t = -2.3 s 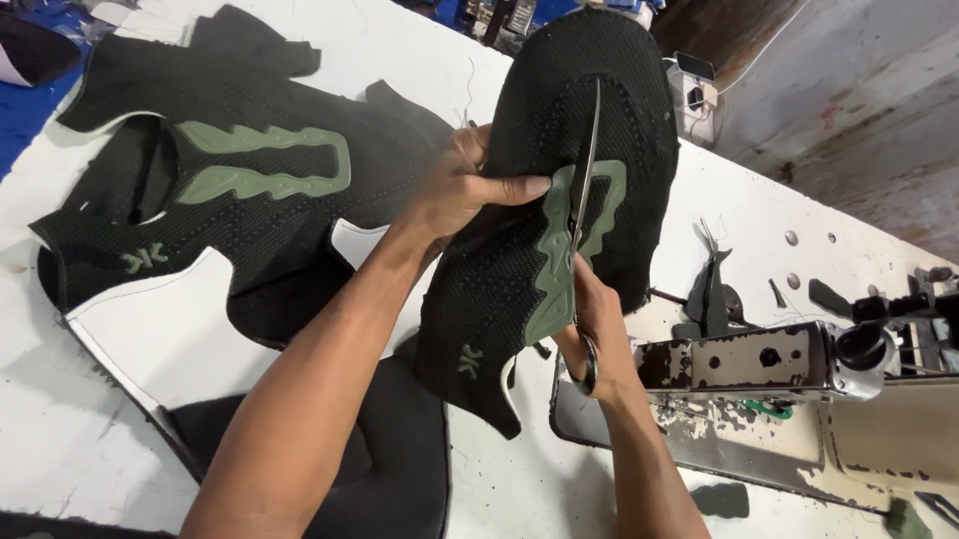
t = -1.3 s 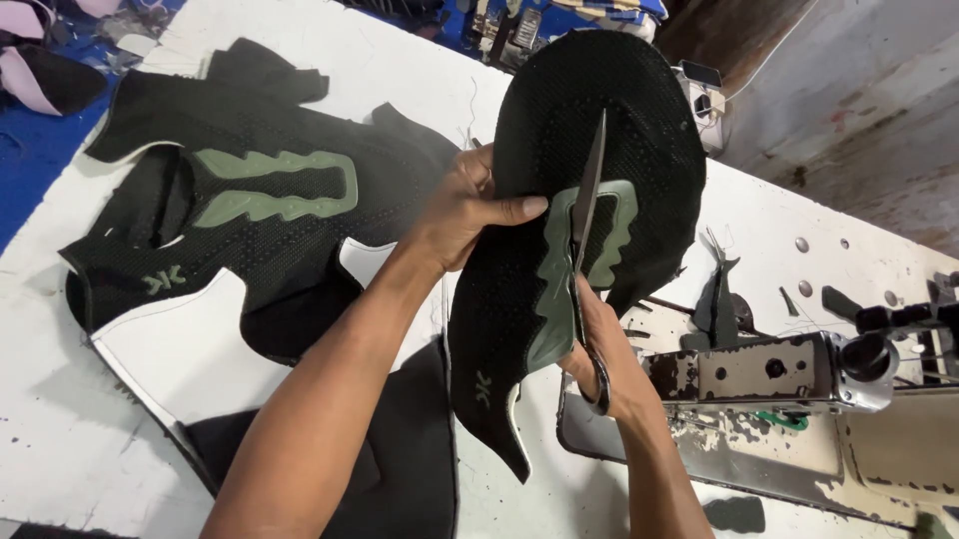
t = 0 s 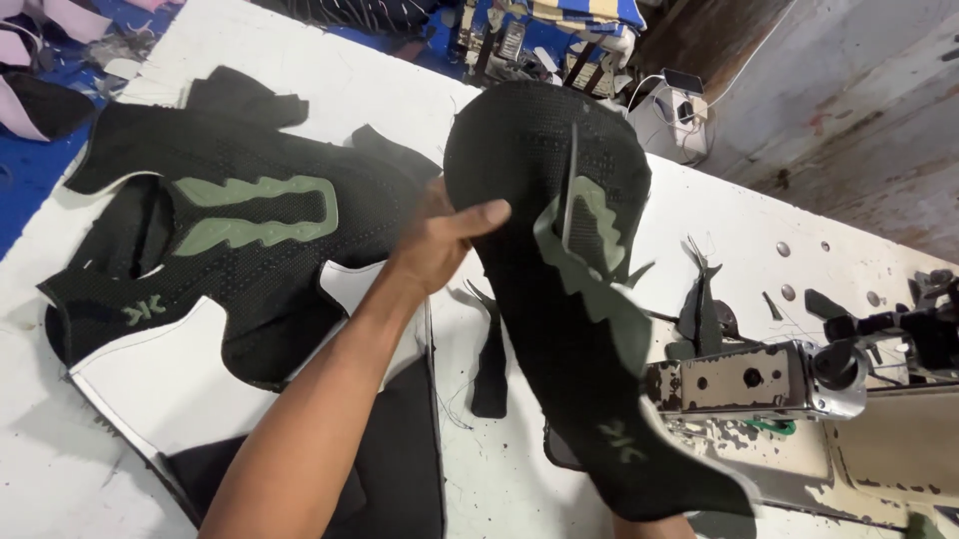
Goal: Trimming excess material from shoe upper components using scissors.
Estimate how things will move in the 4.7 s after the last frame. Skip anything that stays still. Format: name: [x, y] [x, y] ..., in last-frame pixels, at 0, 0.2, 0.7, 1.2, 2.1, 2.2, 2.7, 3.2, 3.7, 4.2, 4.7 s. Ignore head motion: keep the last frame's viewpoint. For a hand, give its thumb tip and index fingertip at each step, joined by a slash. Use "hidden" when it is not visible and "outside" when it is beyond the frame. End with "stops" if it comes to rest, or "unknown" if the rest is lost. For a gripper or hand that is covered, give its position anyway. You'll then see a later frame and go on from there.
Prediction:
large black-handled scissors: [566, 217] [582, 227] [564, 220] [573, 226] [564, 236] [562, 235] [555, 234] [535, 253] [522, 252] [552, 246] [530, 258]
black shoe upper with green trim: [569, 269] [579, 286] [564, 278] [575, 292] [586, 287] [586, 290] [577, 288] [566, 304] [554, 299] [573, 297] [559, 303]
left hand: [504, 219]/[502, 185] [518, 222]/[518, 191] [498, 225]/[501, 184] [511, 222]/[510, 177] [490, 242]/[500, 181] [491, 246]/[504, 182] [489, 245]/[501, 177] [493, 230]/[497, 200] [484, 220]/[482, 194] [516, 233]/[525, 196] [489, 245]/[500, 187]
right hand: [530, 310]/[526, 323] [529, 346]/[525, 355] [537, 381]/[533, 388] [524, 325]/[518, 338] [533, 333]/[525, 353] [532, 335]/[527, 351] [525, 336]/[528, 342] [514, 357]/[523, 372] [533, 364]/[535, 368] [513, 341]/[511, 361] [504, 371]/[501, 370]

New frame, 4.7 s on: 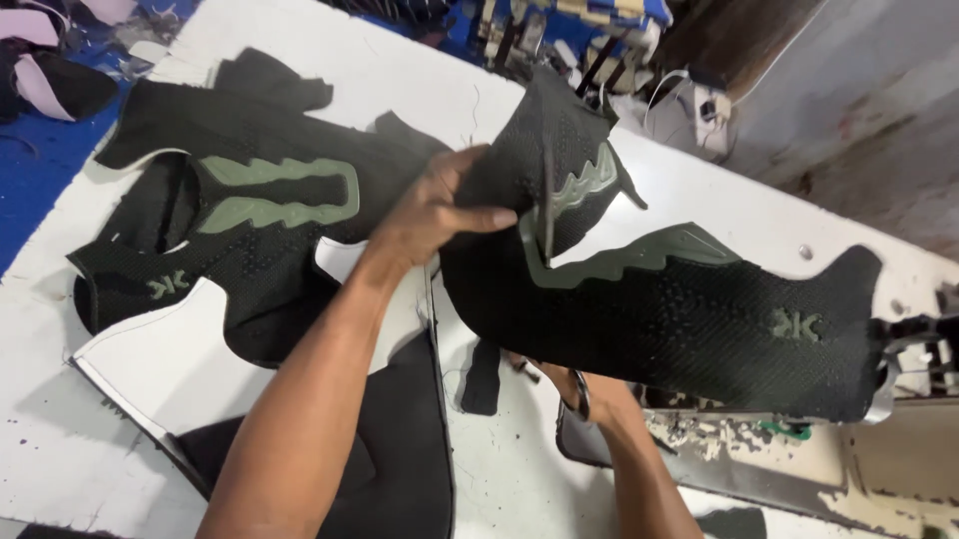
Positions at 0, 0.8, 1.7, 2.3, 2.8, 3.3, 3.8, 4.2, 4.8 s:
large black-handled scissors: [548, 240] [530, 212] [546, 190] [525, 182] [537, 177] [534, 174] [548, 181] [546, 188] [561, 187]
black shoe upper with green trim: [577, 284] [552, 254] [531, 207] [515, 203] [517, 201] [510, 187] [510, 186] [511, 198] [518, 198]
left hand: [508, 223]/[521, 165] [492, 204]/[501, 159] [516, 188]/[522, 143] [489, 171]/[492, 150] [486, 161]/[486, 138] [485, 161]/[485, 144] [490, 164]/[490, 141] [481, 160]/[486, 140] [473, 151]/[486, 140]
right hand: [518, 352]/[516, 352] [513, 321]/[506, 330] [527, 297]/[511, 309] [522, 300]/[512, 306] [532, 302]/[533, 301] [518, 295]/[512, 313] [556, 296]/[554, 311] [560, 303]/[564, 309] [555, 301]/[556, 287]

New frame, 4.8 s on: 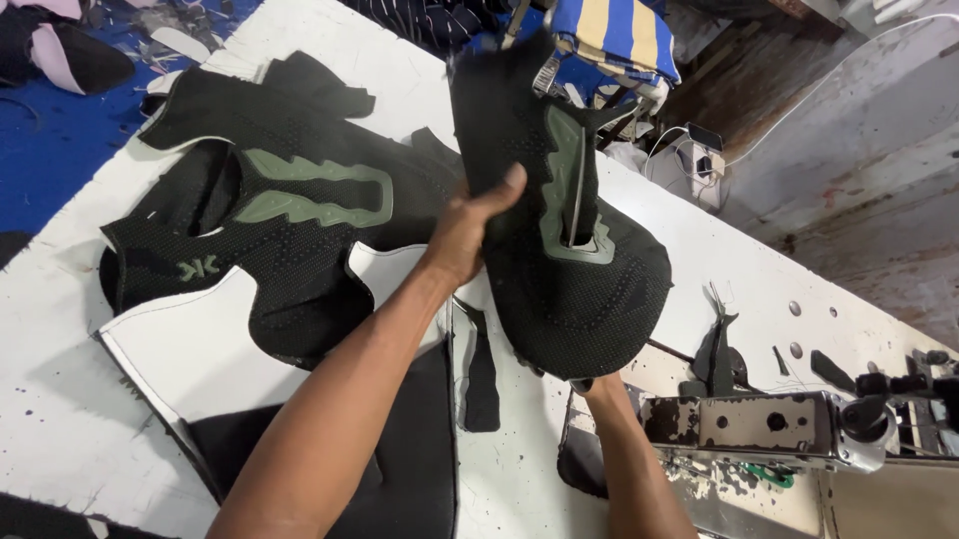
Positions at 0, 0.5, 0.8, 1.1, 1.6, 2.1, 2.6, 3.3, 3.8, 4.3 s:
large black-handled scissors: [574, 225] [577, 219] [579, 218] [572, 216] [589, 232] [578, 232] [584, 240] [580, 241] [592, 237] [596, 246]
black shoe upper with green trim: [554, 232] [555, 222] [560, 221] [553, 219] [564, 233] [561, 233] [572, 242] stops
left hand: [521, 183]/[529, 174] [532, 194]/[524, 172] [532, 192]/[525, 171] [528, 187]/[524, 161] [545, 204]/[545, 177] [527, 188]/[531, 158] [543, 208]/[539, 175] [543, 206]/[540, 175] [552, 206]/[549, 173] [556, 206]/[551, 172]
right hand: [556, 333]/[557, 320] [543, 334]/[544, 326] [543, 334]/[543, 333] [555, 337]/[558, 322] [569, 332]/[569, 316] [577, 355]/[576, 341] [584, 374]/[582, 360] [610, 382]/[606, 368] [619, 385]/[615, 369] [588, 330]/[587, 314]

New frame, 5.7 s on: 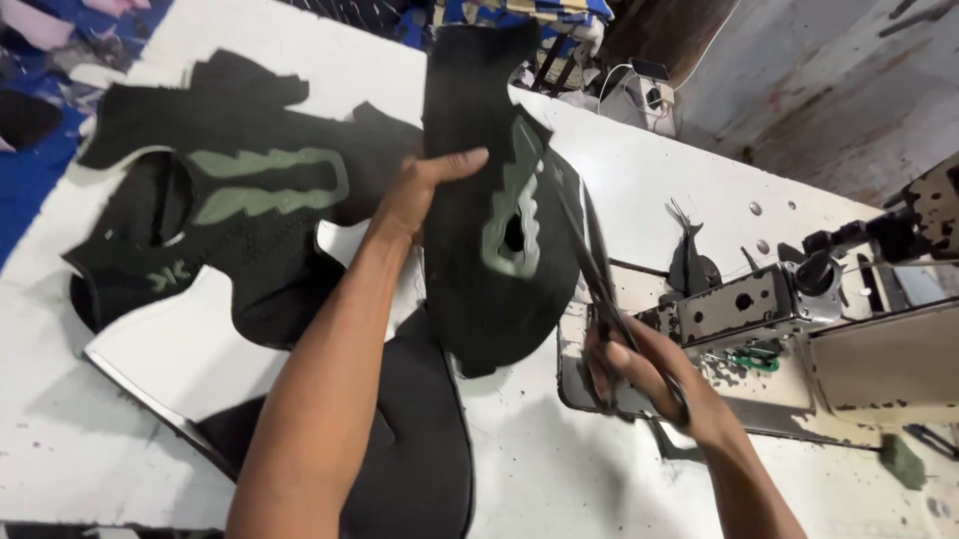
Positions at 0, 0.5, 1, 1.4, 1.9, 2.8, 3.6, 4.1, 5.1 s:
large black-handled scissors: [602, 292] [587, 261] [583, 249] [584, 246] [586, 244] [581, 250] [580, 263] [540, 274] [517, 313]
black shoe upper with green trim: [502, 217] [505, 218] [500, 219] [495, 217] [490, 220] [481, 227] [491, 227] [510, 233] [493, 152]
left hand: [482, 158]/[489, 150] [494, 189]/[497, 166] [498, 200]/[494, 169] [497, 202]/[497, 171] [497, 202]/[498, 174] [497, 207]/[503, 178] [497, 204]/[498, 177] [508, 199]/[514, 182] [438, 146]/[429, 167]
right hand: [613, 351]/[587, 353] [584, 292]/[568, 301] [594, 291]/[574, 300] [613, 294]/[568, 299] [606, 295]/[571, 295] [599, 298]/[568, 296] [568, 301]/[573, 314] [537, 296]/[518, 313] [527, 354]/[507, 372]

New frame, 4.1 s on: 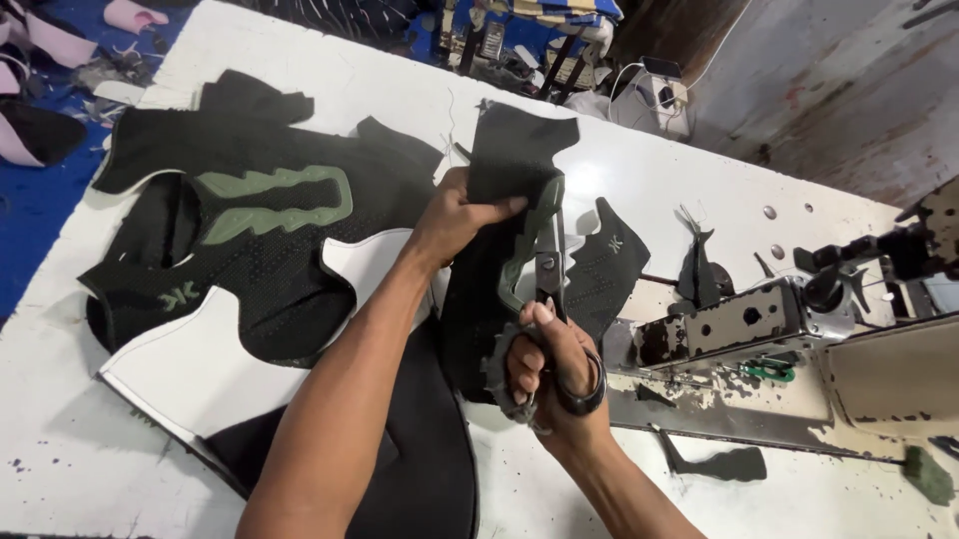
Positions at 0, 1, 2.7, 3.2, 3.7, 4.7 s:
large black-handled scissors: [550, 284] [525, 323] [487, 36] hidden hidden [546, 264]
black shoe upper with green trim: [521, 255] [505, 163] [289, 206] stops
black shoe upper with green trim: [270, 199] [270, 199] [281, 106] [691, 208] [542, 164] [468, 99]
left hand: [519, 205]/[525, 187] [449, 149]/[439, 170] [544, 279]/[552, 247] [428, 145]/[461, 124] [505, 196]/[499, 169] [470, 170]/[462, 136]
right hand: [547, 307]/[526, 323] [535, 366]/[514, 382] [447, 85]/[493, 41] [570, 50]/[592, 18] unknown

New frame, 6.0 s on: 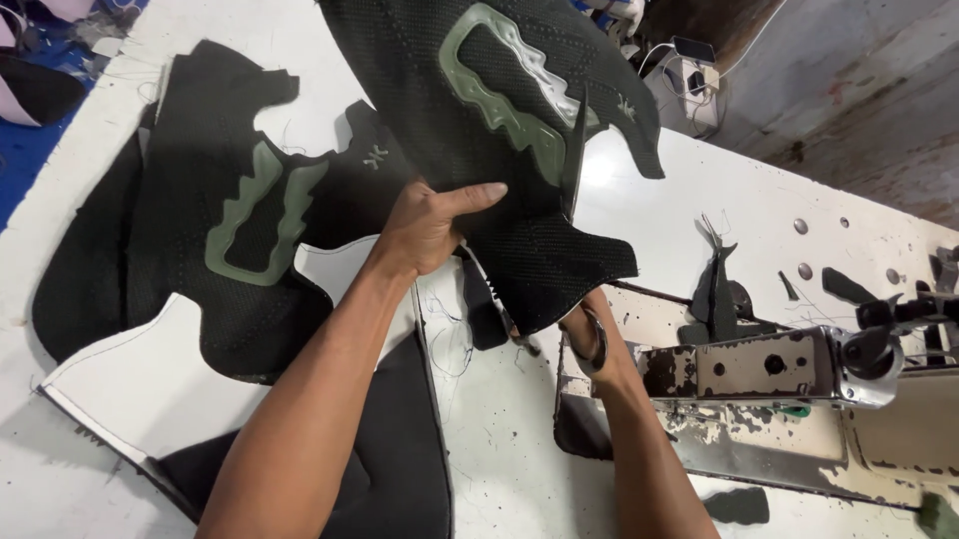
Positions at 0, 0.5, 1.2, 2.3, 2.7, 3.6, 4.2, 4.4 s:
large black-handled scissors: [571, 217] [557, 228] [552, 244] [534, 256] [532, 250] [535, 263] stops
black shoe upper with green trim: [509, 105] [493, 109] [514, 149] [507, 172] [499, 172] [519, 186] stops
left hand: [496, 191]/[501, 162] [481, 190]/[483, 150] [467, 199]/[477, 150] [460, 195]/[462, 137] [452, 199]/[463, 154] [460, 214]/[481, 188] [473, 220]/[493, 189] [472, 212]/[473, 167]
right hand: [545, 291]/[545, 292] [533, 296]/[536, 312] [557, 304]/[535, 290] [543, 314]/[519, 313] [529, 311]/[530, 327] [533, 323]/[523, 317] [523, 307]/[523, 307] [521, 308]/[525, 308]

